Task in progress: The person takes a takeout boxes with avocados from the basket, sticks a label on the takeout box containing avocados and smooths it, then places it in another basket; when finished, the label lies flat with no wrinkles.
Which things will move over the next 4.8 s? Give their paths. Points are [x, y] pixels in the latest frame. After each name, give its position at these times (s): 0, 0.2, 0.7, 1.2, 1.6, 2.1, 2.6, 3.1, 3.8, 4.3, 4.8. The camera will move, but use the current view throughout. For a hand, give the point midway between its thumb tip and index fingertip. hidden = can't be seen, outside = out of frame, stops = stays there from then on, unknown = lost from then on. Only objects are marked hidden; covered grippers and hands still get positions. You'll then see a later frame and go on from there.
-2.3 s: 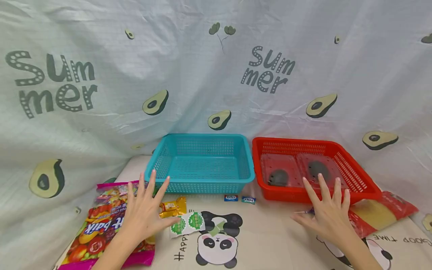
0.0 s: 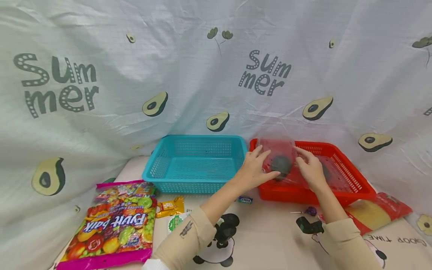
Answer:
clear takeout box with avocado: [277, 161] [266, 164] [235, 202] [228, 217] [227, 218] stops
round green label: [193, 219] [193, 219] [193, 219] [193, 219] [193, 220] [193, 222] [203, 208] [217, 216] [221, 216] [234, 202] [230, 203]
round green label: [175, 224] [175, 224] [175, 224] [175, 224] [175, 224] [176, 226] [185, 223] [198, 227] [197, 219] [166, 226] [165, 227]
white label backing sheet: [180, 220] [180, 220] [180, 220] [180, 220] [180, 220] [184, 222] [192, 214] [204, 218] [201, 208] [171, 218] [163, 212]
left hand: [271, 163] [253, 168] [218, 214] [208, 230] [200, 223] [183, 219] [196, 212] [209, 214] [191, 211] [165, 215] [197, 204]
right hand: [292, 151] [280, 155] [254, 196] [245, 213] [247, 211] [249, 213] [228, 212] [218, 211] [226, 210] [238, 201] [233, 200]

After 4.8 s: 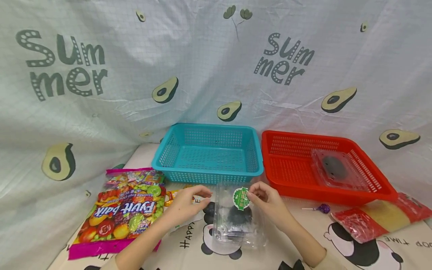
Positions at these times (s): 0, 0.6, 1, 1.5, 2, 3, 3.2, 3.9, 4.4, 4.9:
clear takeout box with avocado: [239, 216] [239, 216] [239, 216] [239, 216] [239, 216] [233, 196] [222, 169] [189, 150] [187, 157] [188, 157]
round green label: [242, 198] [239, 201] [239, 203] [238, 205] [238, 205] [234, 187] [222, 159] [188, 144] [186, 152] [186, 153]
left hand: [208, 197] [230, 197] [230, 201] [233, 204] [229, 214] [212, 211] [200, 180] [174, 149] [178, 158] [178, 153]
right hand: [245, 194] [241, 197] [240, 199] [238, 206] [241, 213] [251, 200] [238, 172] [196, 148] [193, 160] [204, 160]

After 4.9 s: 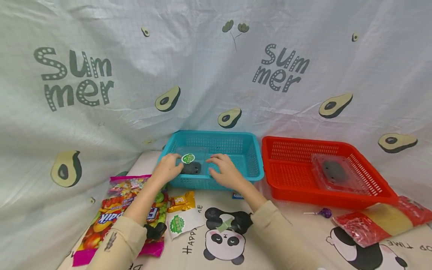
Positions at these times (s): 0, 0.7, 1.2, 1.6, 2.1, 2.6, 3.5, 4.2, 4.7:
clear takeout box with avocado: [337, 174] [337, 174] [335, 173] [313, 171] [294, 169] [297, 162] [244, 198] [235, 220] [233, 222]
left hand: [180, 159] [264, 164] [289, 173] [290, 182] [289, 182] [289, 163] [222, 216] [211, 233] [177, 213]
right hand: [206, 165] [315, 167] [339, 172] [318, 171] [305, 169] [310, 158] [263, 203] [251, 225] [260, 222]

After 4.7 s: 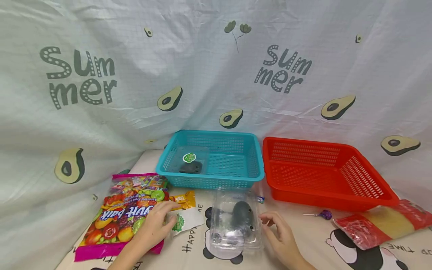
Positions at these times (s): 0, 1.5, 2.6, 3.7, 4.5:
round green label: [178, 223] [213, 207] [227, 207] [223, 213] [224, 211]
white label backing sheet: [188, 220] [221, 203] [227, 201] [219, 209] [220, 204]
left hand: [178, 211] [207, 201] [218, 200] [212, 204] [209, 200]
right hand: [259, 222] [234, 204] [232, 206] [229, 211] [230, 210]

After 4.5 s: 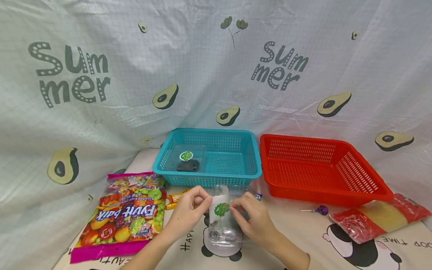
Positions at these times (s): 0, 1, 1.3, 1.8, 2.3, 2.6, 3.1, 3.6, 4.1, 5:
clear takeout box with avocado: [229, 220] [229, 220] [229, 220] [229, 220] [229, 220] [229, 220] [229, 220] [234, 216] [232, 215] [226, 150]
round green label: [222, 209] [234, 202] [232, 203] [234, 204] [234, 206] [234, 208] [233, 208] [234, 208] [233, 204] [226, 142]
white label backing sheet: [219, 202] [184, 211] [181, 211] stops
left hand: [207, 199] [184, 196] [224, 199] [226, 196] [224, 203] [224, 204] [226, 219] [215, 221] [213, 228] [213, 155]
right hand: [228, 209] [238, 198] [234, 199] [238, 202] [239, 205] [237, 204] [236, 217] [248, 212] [251, 220] [241, 146]

